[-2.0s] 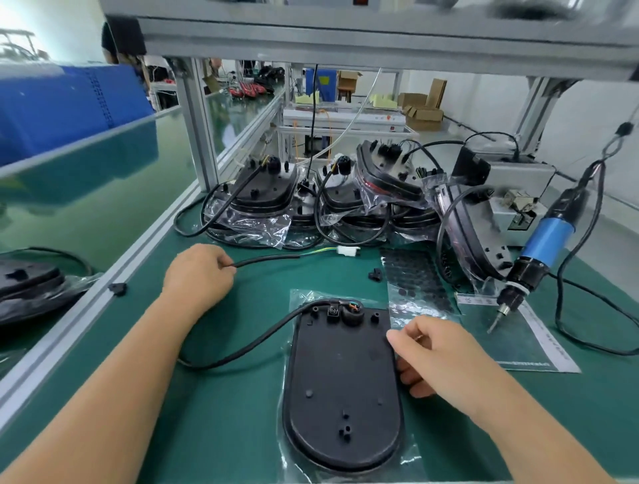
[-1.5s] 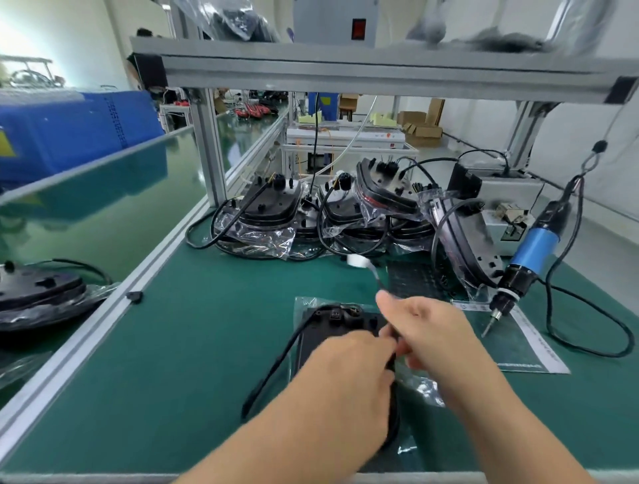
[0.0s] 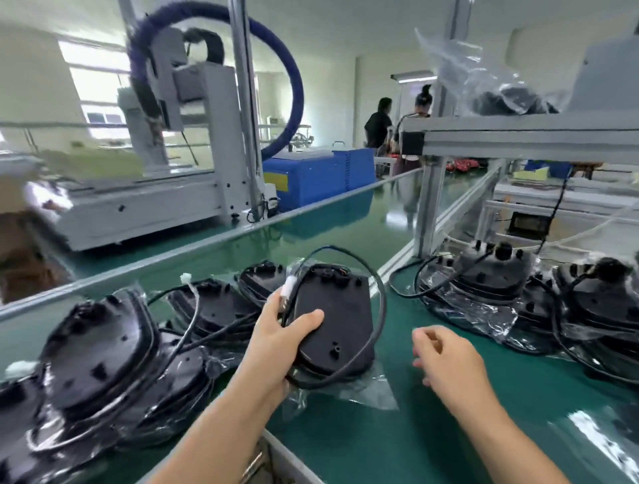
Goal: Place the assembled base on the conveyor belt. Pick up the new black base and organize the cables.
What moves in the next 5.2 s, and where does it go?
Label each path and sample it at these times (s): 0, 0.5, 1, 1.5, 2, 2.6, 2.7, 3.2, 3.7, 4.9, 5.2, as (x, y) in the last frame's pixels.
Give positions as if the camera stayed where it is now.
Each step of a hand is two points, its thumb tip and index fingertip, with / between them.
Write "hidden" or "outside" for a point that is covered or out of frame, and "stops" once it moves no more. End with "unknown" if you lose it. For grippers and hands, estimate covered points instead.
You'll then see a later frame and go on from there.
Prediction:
black base with cable: (332, 321) (223, 263) (195, 275) hidden hidden hidden hidden hidden hidden hidden hidden
black base with cable: (491, 274) (491, 274) (491, 274) (496, 272) (491, 276) (502, 261) (514, 269) (519, 313) (531, 357) (519, 385) (524, 378)
left hand: (322, 313)/(305, 287) (220, 260)/(190, 256) (244, 242)/(242, 217) (476, 272)/(461, 258) (503, 270)/(448, 259) (509, 230)/(476, 233) (518, 236)/(483, 223) (512, 292)/(499, 253) (519, 328)/(503, 289) (393, 284)/(386, 279) (411, 258)/(411, 268)
right hand: (415, 327)/(409, 342) (389, 349)/(383, 361) (414, 326)/(404, 330) (563, 378)/(553, 383) (579, 374)/(568, 382) (597, 405)/(592, 419) (612, 404)/(605, 418) (608, 415)/(600, 430) (584, 386)/(581, 361) (568, 381)/(591, 422) (577, 373)/(587, 417)

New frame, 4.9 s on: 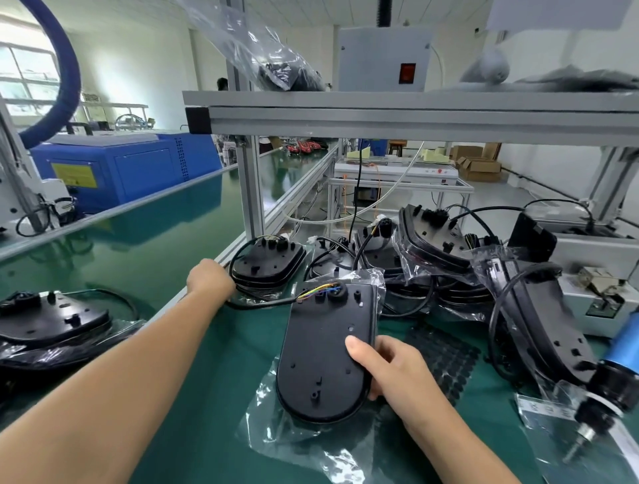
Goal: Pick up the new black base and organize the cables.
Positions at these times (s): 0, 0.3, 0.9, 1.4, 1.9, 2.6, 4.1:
black base with cable: (327, 349) (328, 341) (342, 329) (314, 385) (346, 415) (351, 424) (365, 411)
left hand: (215, 280)/(210, 276) (230, 248)/(231, 259) (238, 239)/(251, 244) (239, 334)/(257, 335) (270, 355)/(273, 368) (280, 312)/(291, 331) (301, 265)/(306, 276)
right hand: (346, 338)/(366, 367) (349, 331)/(365, 363) (363, 327)/(349, 341) (329, 371)/(331, 399) (382, 434)/(388, 440) (367, 408)/(388, 427) (269, 359)/(253, 384)

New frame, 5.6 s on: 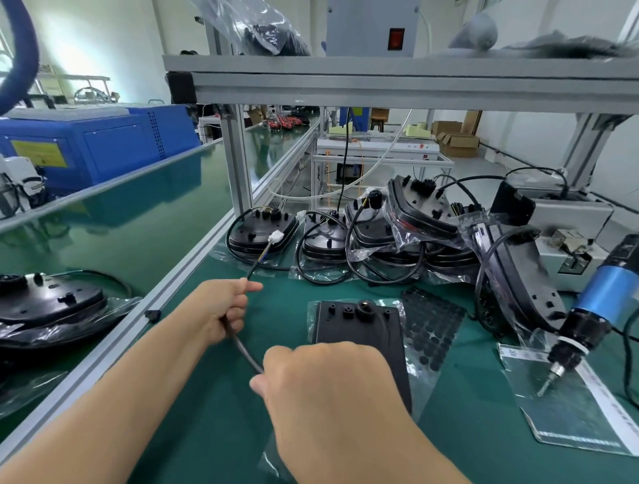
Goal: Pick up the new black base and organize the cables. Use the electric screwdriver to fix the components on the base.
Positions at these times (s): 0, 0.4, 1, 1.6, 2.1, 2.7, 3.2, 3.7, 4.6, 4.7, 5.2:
black base with cable: (359, 344) (357, 371) (343, 346) (300, 354) (351, 390) (340, 404) stops
clear sheet of black round pads: (424, 344) (424, 344) (424, 344) (440, 391) (480, 401) (488, 405) (496, 407) (479, 402) (467, 387) (463, 391) (442, 396)
left hand: (245, 283)/(261, 290) (263, 294)/(258, 303) (339, 317)/(321, 328) (291, 325)/(294, 338) (334, 342)/(334, 353) (331, 279)/(345, 270) (412, 335)/(417, 311) (413, 351)/(413, 318) (409, 330)/(422, 327) (394, 321)/(402, 322) (397, 342)/(416, 330)

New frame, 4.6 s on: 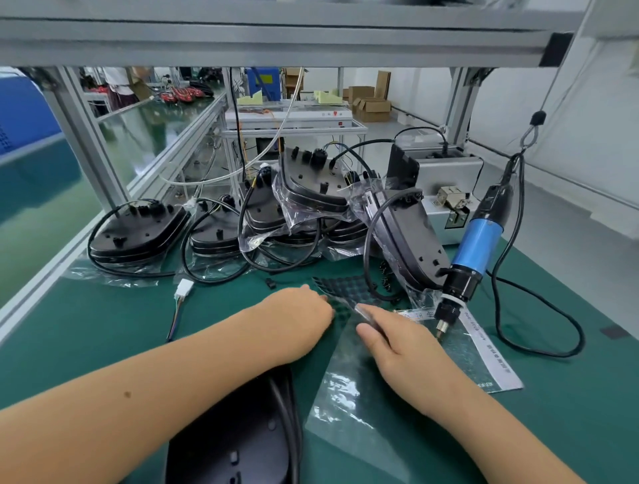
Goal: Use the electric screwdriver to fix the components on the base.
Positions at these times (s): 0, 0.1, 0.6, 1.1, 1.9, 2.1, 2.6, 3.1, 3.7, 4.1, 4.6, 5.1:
clear sheet of black round pads: (359, 369) (356, 374) (334, 386) (336, 368) (345, 377) stops
small black cable clamp: hidden hidden hidden hidden (281, 317) (284, 317) (280, 296) (202, 324) (185, 338) (184, 341) (191, 349) (199, 347)
left hand: (310, 316)/(327, 307) (294, 310)/(306, 307) (297, 333)/(317, 315) (273, 298)/(278, 288) (281, 310)/(289, 300) (281, 311)/(291, 299) (275, 294)/(279, 277) (196, 337)/(208, 307) (180, 338)/(192, 302) (178, 339)/(200, 300) (186, 341)/(189, 339) (195, 343)/(201, 338)
right hand: (356, 320)/(347, 301) (346, 332)/(345, 309) (314, 360)/(318, 337) (217, 354)/(260, 333) (311, 357)/(312, 324) (313, 321)/(309, 312) (294, 306)/(302, 299) (230, 362)/(200, 349) (211, 343)/(209, 343) (206, 344)/(206, 344) (204, 339)/(211, 339) (210, 336)/(214, 338)

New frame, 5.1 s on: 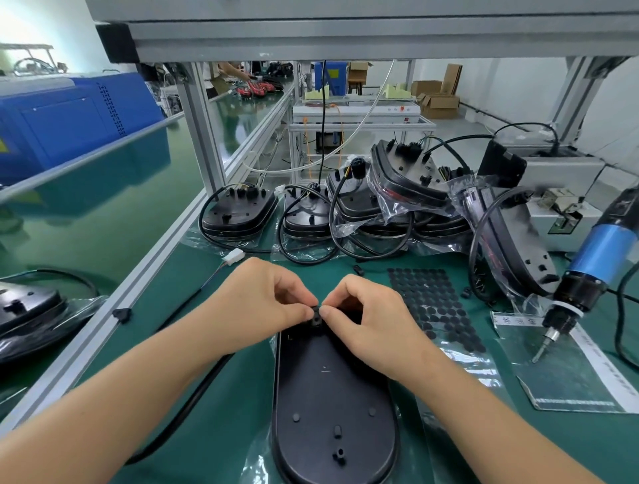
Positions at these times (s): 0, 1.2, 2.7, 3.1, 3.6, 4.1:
black base with cable: (335, 401) (325, 382) stops
blue and black electric screwdriver: (602, 253) (602, 253) (542, 229) (453, 190) (514, 196) (509, 202)
small black screw: hidden hidden hidden (351, 265) (354, 279) (358, 279)
left hand: (310, 313)/(318, 308) (486, 290)/(477, 283) (351, 284)/(358, 286) (348, 264)/(353, 266) (349, 289)/(357, 280) (357, 290)/(362, 278)
right hand: (321, 308)/(325, 311) (623, 281)/(618, 280) (523, 232)/(502, 229) (434, 175)/(431, 177) (486, 165)/(486, 149) (485, 171)/(484, 157)

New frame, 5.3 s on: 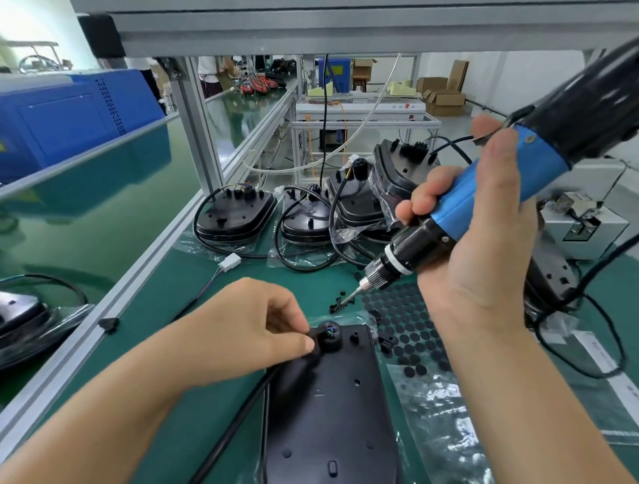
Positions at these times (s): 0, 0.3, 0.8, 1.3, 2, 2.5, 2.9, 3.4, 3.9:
black base with cable: (327, 414) (330, 413) (330, 415) (330, 413) (327, 413) (327, 415) (318, 418) (322, 418) (335, 440)
blue and black electric screwdriver: (496, 185) (460, 206) (393, 206) (354, 201) (338, 198) (331, 197) (337, 194) (509, 219) (590, 238)
small black cable clamp: (313, 349) (308, 337) (306, 334) (305, 337) (305, 337) (305, 338) (306, 340) (307, 339) hidden
small black screw: (335, 307) (324, 329) (311, 328) (306, 331) (307, 331) (308, 334) (307, 338) (307, 338) hidden
left hand: (312, 344)/(307, 338) (303, 328)/(303, 333) (303, 322)/(300, 331) (304, 319)/(303, 330) (305, 321)/(299, 336) (304, 323)/(298, 337) (305, 323)/(301, 335) (304, 321)/(307, 331) (464, 373)/(427, 317)
right hand: (488, 141)/(466, 140) (444, 167)/(425, 151) (352, 169)/(360, 143) (306, 165)/(310, 143) (285, 178)/(285, 155) (278, 197)/(282, 178) (281, 198)/(281, 174) (459, 195)/(468, 186) (552, 210)/(562, 219)

